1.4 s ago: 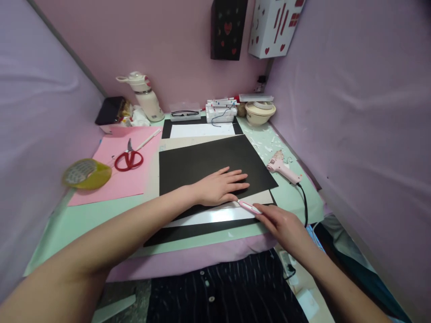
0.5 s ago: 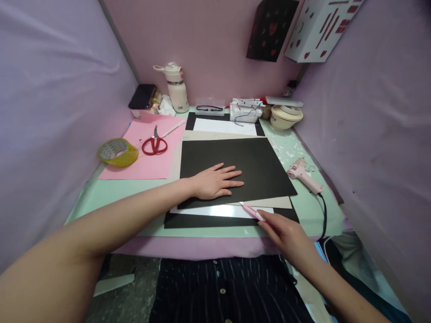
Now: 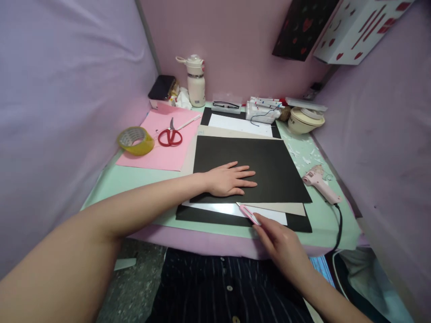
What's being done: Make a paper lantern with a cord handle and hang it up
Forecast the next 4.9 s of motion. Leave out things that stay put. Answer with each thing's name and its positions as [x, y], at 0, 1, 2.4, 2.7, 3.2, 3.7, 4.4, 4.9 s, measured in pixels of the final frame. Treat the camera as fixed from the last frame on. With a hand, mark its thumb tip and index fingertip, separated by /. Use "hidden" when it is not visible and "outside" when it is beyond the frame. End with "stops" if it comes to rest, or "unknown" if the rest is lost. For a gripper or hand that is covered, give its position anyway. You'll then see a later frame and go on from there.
pink craft knife: [248, 214] [220, 214] [241, 225] [324, 192] [381, 182] [318, 131] [179, 118] [163, 126]
black paper sheet: [246, 168] [246, 169] [245, 172] [248, 171] [251, 164] [241, 159] [229, 169] [231, 165]
left hand: [245, 194]/[257, 185] [245, 195]/[257, 186] [230, 164]/[237, 152] [209, 208]/[213, 177] [210, 190]/[213, 183] [206, 186]/[208, 184] [208, 194]/[209, 193] [198, 185]/[201, 183]
right hand: [257, 227]/[251, 215] [230, 228]/[224, 214] [253, 237]/[242, 225] [326, 205]/[320, 200] [375, 190]/[369, 187] [316, 148]/[312, 146] [184, 127]/[185, 128] [177, 113]/[178, 106]

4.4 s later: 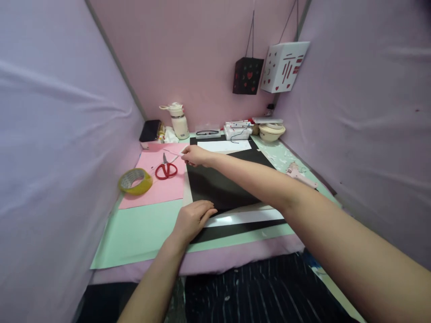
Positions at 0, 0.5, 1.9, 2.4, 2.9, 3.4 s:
pink craft knife: [176, 154] [169, 164] stops
black paper sheet: [226, 184] [227, 180] [206, 143] [205, 194] [209, 198] [191, 194]
left hand: [215, 210]/[215, 210] [205, 204]/[207, 202] [110, 203]/[11, 187] [168, 202]/[172, 189] [174, 205]/[177, 196] [161, 202]/[166, 195]
right hand: [181, 160]/[182, 161] [178, 152]/[176, 146] [275, 124]/[271, 131] [266, 154]/[258, 167] [276, 154]/[272, 152] [296, 157]/[296, 167]

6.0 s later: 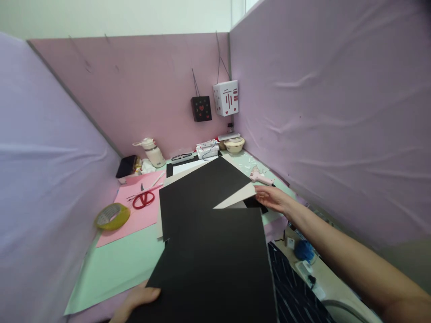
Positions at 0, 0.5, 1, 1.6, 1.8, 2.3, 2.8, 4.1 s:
black paper sheet: hidden [246, 267] [237, 266] [226, 221] [225, 214] [214, 223] [188, 236] [188, 236]
black paper sheet: [199, 190] [201, 188] [200, 190] [201, 192] [201, 192] [203, 194] [201, 197] [206, 201]
beige cardboard sheet: [238, 196] [235, 192] [234, 194] [234, 198] [233, 198] [234, 201] [235, 207] [235, 207]
right hand: [255, 189]/[256, 184] [253, 185]/[251, 179] [253, 188]/[253, 182] [253, 191]/[252, 186] [252, 192]/[252, 186] [253, 195]/[253, 190] [255, 195]/[252, 191] [253, 205]/[243, 203]

